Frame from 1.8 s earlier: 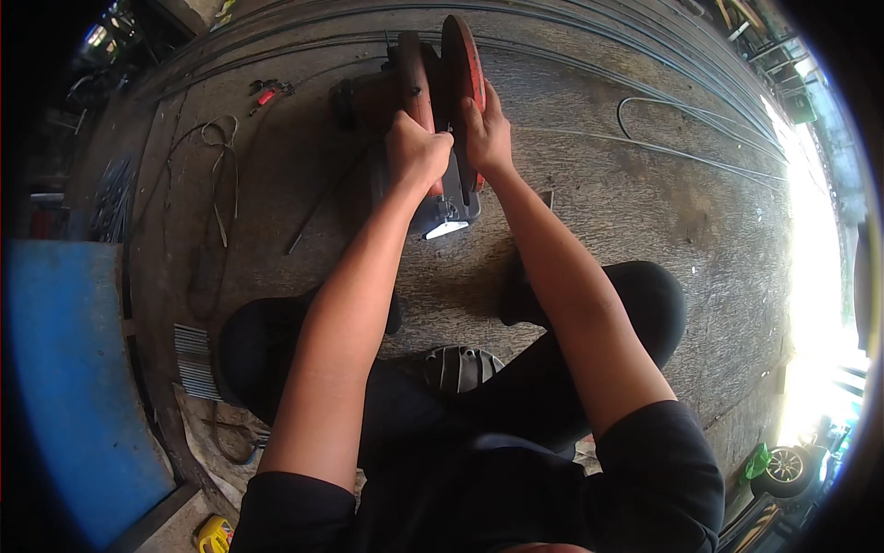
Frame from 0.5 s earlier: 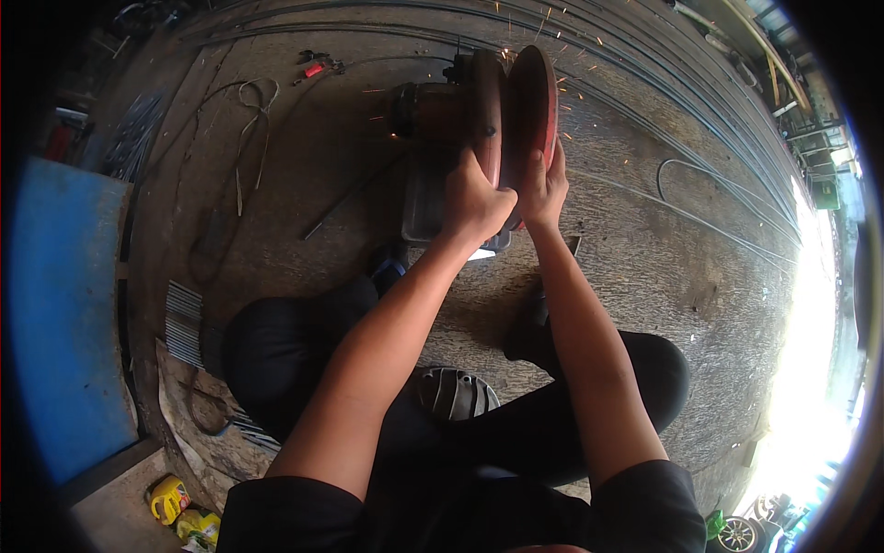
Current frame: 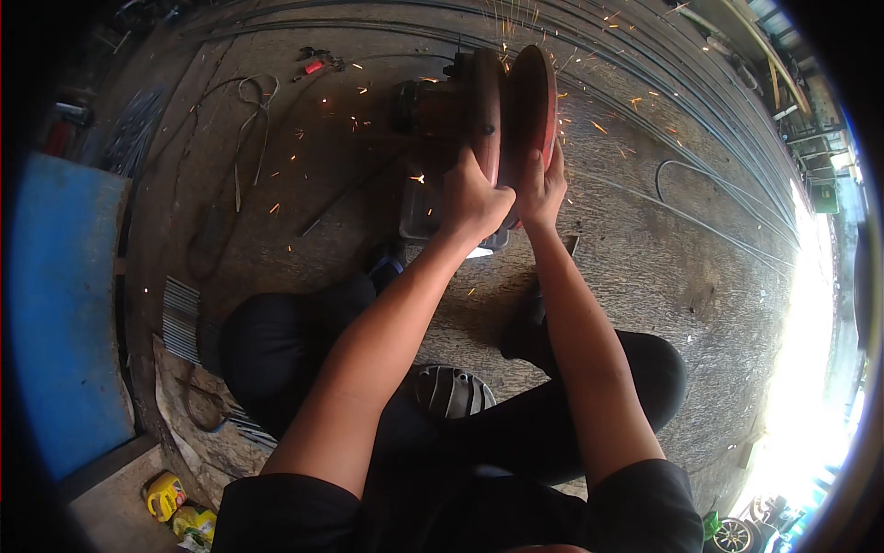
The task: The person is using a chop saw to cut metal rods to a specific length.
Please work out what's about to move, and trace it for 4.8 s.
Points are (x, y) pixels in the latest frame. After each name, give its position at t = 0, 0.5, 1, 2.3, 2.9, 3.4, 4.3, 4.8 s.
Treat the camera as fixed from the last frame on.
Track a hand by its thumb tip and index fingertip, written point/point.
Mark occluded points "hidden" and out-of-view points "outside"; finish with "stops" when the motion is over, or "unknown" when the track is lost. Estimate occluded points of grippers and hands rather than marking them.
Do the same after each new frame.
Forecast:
left hand: (499, 187)/(481, 157) (501, 188)/(478, 156) (501, 186)/(481, 161) (506, 188)/(484, 173) stops

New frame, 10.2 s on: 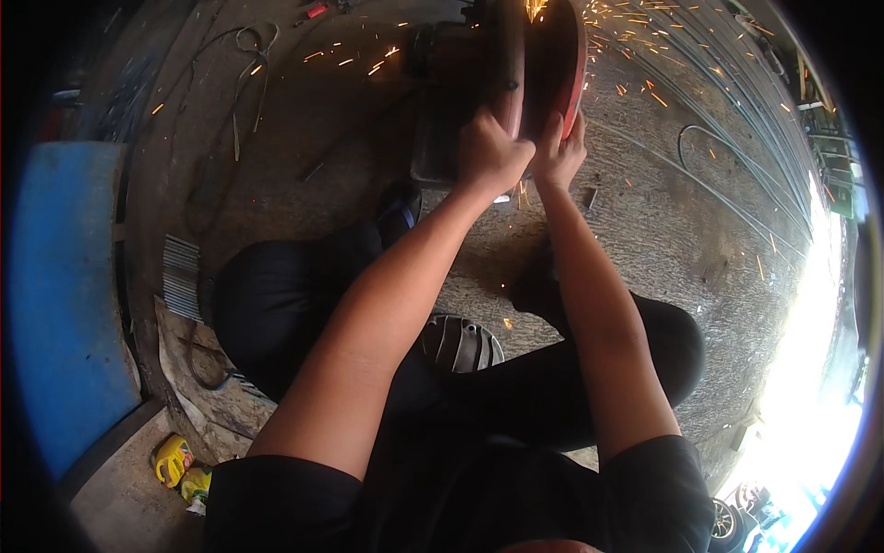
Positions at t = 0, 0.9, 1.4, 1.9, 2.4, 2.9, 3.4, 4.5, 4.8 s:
red chop saw: (524, 65) (546, 46) (547, 52) (548, 56) (547, 57) stops
left hand: (518, 142)/(499, 124) (558, 29)/(554, 31) (566, 13)/(562, 15) (564, 15)/(560, 20) stops
right hand: (555, 114)/(572, 102) (475, 201)/(477, 199) (476, 202)/(491, 196) (411, 235)/(410, 225) (489, 200)/(496, 203) (405, 240)/(407, 236) (475, 216)/(476, 213) (419, 225)/(431, 218) (492, 199)/(502, 202)

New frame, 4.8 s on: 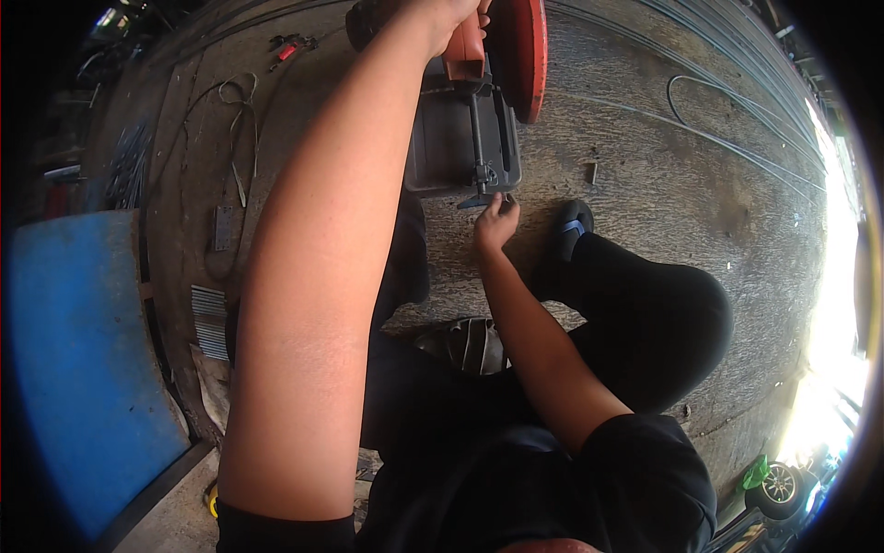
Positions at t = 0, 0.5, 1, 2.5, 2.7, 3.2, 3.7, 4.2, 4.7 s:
red chop saw: (489, 47) (488, 33) (488, 33) (488, 33) (488, 33) (488, 15) (475, 4) stops
short steel rod: hidden (429, 84) (406, 105) outside outside (545, 142) (534, 157) (529, 158) (531, 149)
left hand: outside/(483, 5) (388, 32)/(398, 41) (394, 99)/(401, 107) outside outside outside outside outside outside
right hand: (491, 194)/(502, 196) (416, 204)/(413, 203) (420, 116)/(418, 112) outside (581, 16)/outside (547, 124)/(541, 135) (536, 133)/(521, 143) (527, 135)/(521, 149) (530, 134)/(527, 139)

